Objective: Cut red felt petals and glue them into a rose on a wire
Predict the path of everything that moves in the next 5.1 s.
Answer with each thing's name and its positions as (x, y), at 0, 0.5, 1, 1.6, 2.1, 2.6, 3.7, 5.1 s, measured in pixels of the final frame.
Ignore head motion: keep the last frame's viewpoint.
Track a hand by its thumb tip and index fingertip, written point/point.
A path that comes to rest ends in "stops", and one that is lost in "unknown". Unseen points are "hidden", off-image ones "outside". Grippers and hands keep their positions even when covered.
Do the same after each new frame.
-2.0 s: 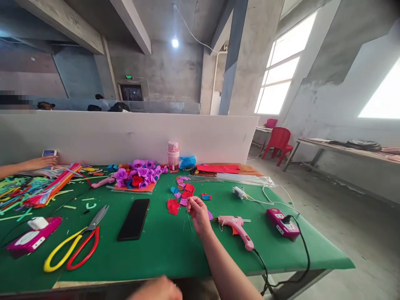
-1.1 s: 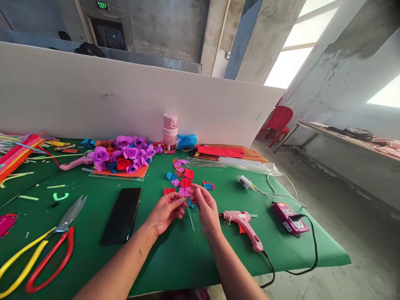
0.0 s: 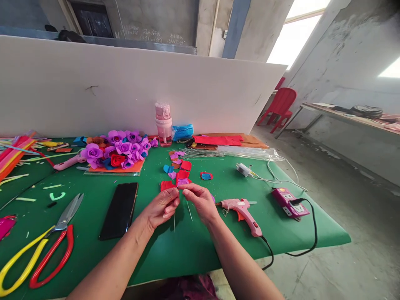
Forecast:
pink hot glue gun: (241, 208) (241, 208) (241, 208) (241, 208) (241, 208) (241, 208) (241, 208) (233, 225)
wire stem with red bud: (176, 200) (179, 203) (174, 188) (171, 184) (171, 184) (169, 184) (180, 189) (193, 202)
red felt petal: hidden hidden hidden (183, 167) (183, 167) (184, 168) (180, 200) (187, 223)
left hand: (180, 191)/(178, 197) (182, 191)/(182, 195) (175, 184)/(179, 186) (175, 187)/(172, 191) (174, 188)/(171, 191) (172, 186)/(171, 191) (179, 199)/(180, 201) (184, 218)/(185, 221)
right hand: (184, 190)/(180, 187) (182, 190)/(183, 195) (194, 185)/(192, 190) (191, 173)/(189, 175) (182, 174)/(184, 174) (187, 165)/(188, 167) (195, 205)/(190, 202) (236, 230)/(230, 236)

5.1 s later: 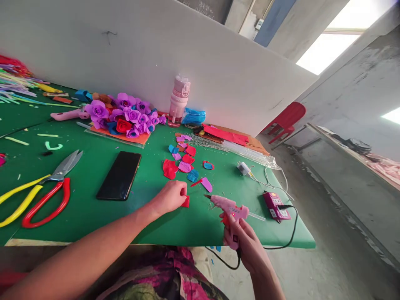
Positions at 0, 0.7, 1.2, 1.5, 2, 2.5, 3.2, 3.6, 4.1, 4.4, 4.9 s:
pink hot glue gun: (230, 211) (207, 212) (204, 210) (203, 210) (202, 209) (203, 209) (206, 210) (208, 210) (214, 210) (204, 210) (206, 210)
right hand: (232, 216)/(223, 220) (207, 224)/(206, 234) (205, 221)/(206, 232) (204, 221)/(201, 225) (202, 220)/(205, 230) (205, 220)/(202, 226) (207, 221)/(203, 223) (210, 222)/(205, 223) (214, 222)/(211, 229) (206, 222)/(208, 233) (208, 221)/(211, 232)

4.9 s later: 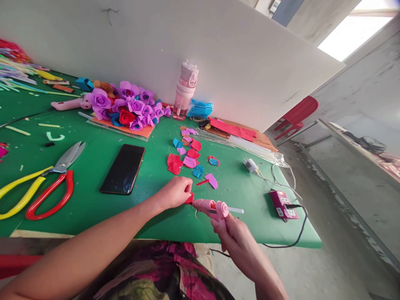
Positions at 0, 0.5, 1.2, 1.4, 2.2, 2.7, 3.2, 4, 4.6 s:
pink hot glue gun: (213, 208) (219, 210) (212, 208) (213, 207) (247, 201) (244, 186) (245, 191) stops
wire stem with red bud: (200, 183) (200, 183) (200, 183) (200, 184) (197, 172) (200, 173) (185, 143) (195, 153) (193, 156)
red felt petal: (190, 198) (190, 198) (190, 198) (190, 198) (195, 191) (202, 188) (189, 156) (205, 150) (203, 150)
left hand: (185, 193)/(186, 195) (185, 193)/(186, 196) (186, 193)/(186, 196) (186, 193)/(186, 196) (197, 187)/(193, 186) (209, 185)/(198, 183) (193, 154)/(186, 156) (199, 158)/(193, 164) (199, 161)/(194, 165)
right hand: (215, 219)/(217, 230) (222, 220)/(221, 232) (213, 218)/(217, 232) (214, 218)/(215, 229) (254, 203)/(240, 209) (253, 186)/(252, 200) (196, 147)/(187, 156) (214, 148)/(205, 153) (209, 148)/(201, 154)

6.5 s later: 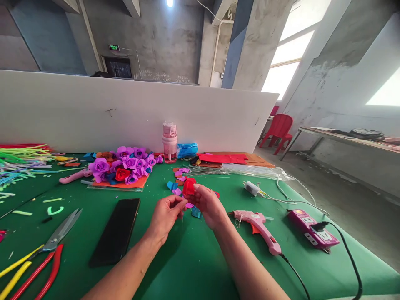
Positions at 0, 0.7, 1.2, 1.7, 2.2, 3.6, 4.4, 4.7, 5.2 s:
red felt petal: (189, 187) (191, 186) (181, 194) (180, 190) (181, 191) (179, 189) (180, 188) (178, 188) (177, 188)
left hand: (191, 200)/(189, 204) (182, 192)/(179, 193) (180, 190)/(178, 194) (172, 186)/(175, 188) (182, 194)/(183, 193) (180, 194)/(179, 194) (180, 192)/(181, 195) (180, 193)/(179, 194) (179, 193)/(177, 195)
right hand: (194, 186)/(188, 189) (187, 195)/(189, 183) (179, 204)/(181, 189) (179, 201)/(181, 200) (184, 197)/(183, 199) (179, 197)/(182, 202) (184, 194)/(185, 200) (180, 196)/(181, 202) (178, 196)/(181, 200)

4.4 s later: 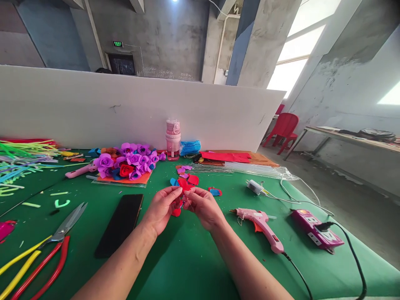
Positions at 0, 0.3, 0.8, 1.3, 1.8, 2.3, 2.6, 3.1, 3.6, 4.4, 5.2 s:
wire stem with red bud: (184, 195) (184, 194) (182, 194) (183, 194) (181, 194) (183, 193) (182, 192) (179, 191) (178, 191) (181, 190) (176, 189)
red felt petal: (184, 184) (182, 184) (180, 184) (181, 186) (181, 184) (182, 183) (180, 182) (177, 182) (175, 183) (179, 180) (175, 178)
left hand: (183, 189)/(185, 192) (183, 189)/(182, 191) (182, 189)/(180, 191) (183, 190)/(181, 193) (181, 187)/(179, 190) (184, 190)/(184, 194) (183, 188)/(181, 192) (182, 188)/(180, 191) (183, 189)/(178, 193) (184, 189)/(184, 189) (178, 186)/(176, 187)
right hand: (187, 191)/(188, 197) (184, 192)/(184, 198) (181, 193)/(184, 196) (182, 193)/(183, 199) (182, 193)/(182, 196) (182, 193)/(183, 199) (183, 194)/(182, 199) (180, 196)/(181, 200) (179, 199)/(180, 202) (182, 196)/(182, 200) (178, 197)/(177, 205)

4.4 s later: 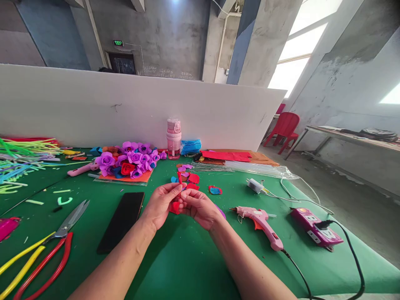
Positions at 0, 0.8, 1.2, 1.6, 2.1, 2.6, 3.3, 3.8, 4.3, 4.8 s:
wire stem with red bud: (182, 187) (177, 187) (176, 188) (175, 191) (185, 183) (185, 185) (185, 186) (189, 183) (192, 178) (187, 183)
red felt petal: (180, 178) (176, 176) (174, 177) (173, 181) (184, 173) (185, 174) (185, 175) (188, 173) (191, 168) (187, 172)
left hand: (184, 186)/(185, 187) (179, 184)/(177, 185) (178, 184)/(181, 186) (178, 185)/(172, 191) (145, 182)/(146, 184) (112, 213)/(119, 212) (122, 215)/(120, 212) (138, 210)/(135, 201) (137, 207)/(136, 197) (100, 229)/(108, 221)
right hand: (183, 194)/(183, 198) (179, 195)/(178, 202) (179, 197)/(178, 204) (177, 200)/(175, 205) (183, 193)/(183, 196) (185, 192)/(184, 195) (185, 191)/(185, 195) (188, 189)/(187, 194) (191, 186)/(190, 191) (187, 190)/(187, 194)

